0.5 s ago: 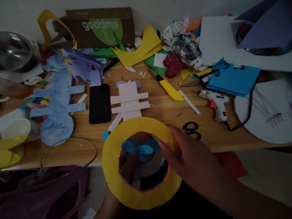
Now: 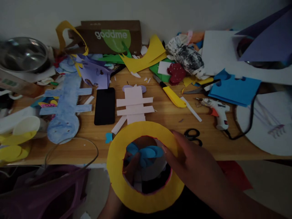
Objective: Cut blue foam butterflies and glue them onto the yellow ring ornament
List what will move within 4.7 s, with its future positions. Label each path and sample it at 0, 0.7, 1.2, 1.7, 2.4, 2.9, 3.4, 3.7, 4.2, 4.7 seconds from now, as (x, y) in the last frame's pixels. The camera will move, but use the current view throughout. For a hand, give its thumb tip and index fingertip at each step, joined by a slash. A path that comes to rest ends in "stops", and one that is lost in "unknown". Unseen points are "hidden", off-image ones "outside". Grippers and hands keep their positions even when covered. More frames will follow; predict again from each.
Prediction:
yellow ring ornament with purple flowers: (146, 166) (157, 158) (163, 153) (162, 152) (162, 153) (187, 162) (145, 132) (158, 131) (157, 127) (157, 127)
blue foam butterfly: (146, 153) (159, 145) (156, 142) (157, 140) (157, 142) (180, 146) (140, 123) (154, 123) stops
right hand: (165, 147)/(168, 134) (177, 137)/(179, 126) (184, 131)/(183, 119) (226, 134)/(217, 126) (209, 145)/(195, 141) unknown

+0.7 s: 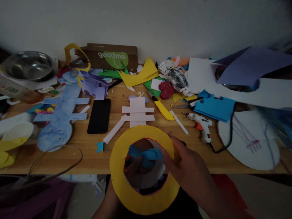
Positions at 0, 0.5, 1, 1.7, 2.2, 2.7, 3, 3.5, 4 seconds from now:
yellow ring ornament with purple flowers: (145, 169) (150, 164) (149, 163) (149, 164) (160, 170) (134, 143) (146, 142) (146, 139) (146, 139)
blue foam butterfly: (147, 156) (144, 153) (145, 151) (145, 153) (157, 156) (130, 134) (144, 134) stops
left hand: (142, 155)/(141, 158) (102, 146)/(103, 149) (111, 106)/(96, 101) (122, 165)/(116, 146) unknown
right hand: (162, 149)/(167, 138) (168, 143)/(170, 132) (203, 147)/(199, 140) (189, 157)/(180, 153) outside unknown

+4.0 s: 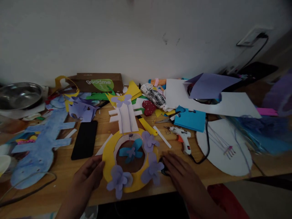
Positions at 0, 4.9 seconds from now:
left hand: (106, 161)/(104, 157) (90, 155)/(91, 147)

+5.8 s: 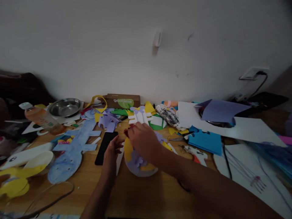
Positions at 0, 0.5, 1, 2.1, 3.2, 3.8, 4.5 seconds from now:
yellow ring ornament with purple flowers: (141, 156) (141, 156) (141, 156) (140, 155) hidden (143, 159) (147, 163)
blue foam butterfly: (143, 149) (143, 149) (143, 149) hidden hidden (144, 155) (146, 157)
red polka-dot heart: (128, 131) (129, 137) (129, 136) (130, 137) (163, 109) (157, 115) (157, 115)
white hot glue gun: (197, 155) (197, 155) (197, 155) (197, 155) (197, 155) (199, 156) (210, 160)
left hand: (112, 140)/(119, 136) (125, 138)/(123, 135) (126, 136)/(125, 135) (132, 142)/(125, 133) unknown
right hand: (132, 136)/(131, 137) (143, 138)/(137, 139) (139, 142)/(135, 141) (137, 135)/(135, 131) (193, 121)/(191, 122) (200, 159)/(204, 157) (213, 168)/(209, 164)

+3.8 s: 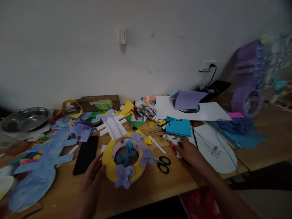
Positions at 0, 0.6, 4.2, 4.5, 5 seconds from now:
white hot glue gun: (174, 142) (181, 143) (200, 184) stops
blue foam sheet with cutouts: (178, 127) (178, 127) outside outside outside
black-handled scissors: (160, 162) (160, 162) (175, 199) outside hidden
left hand: (106, 162)/(104, 154) (100, 181)/(99, 173) unknown
right hand: (175, 144)/(179, 142) (184, 150)/(182, 147) (177, 209)/(179, 199) unknown

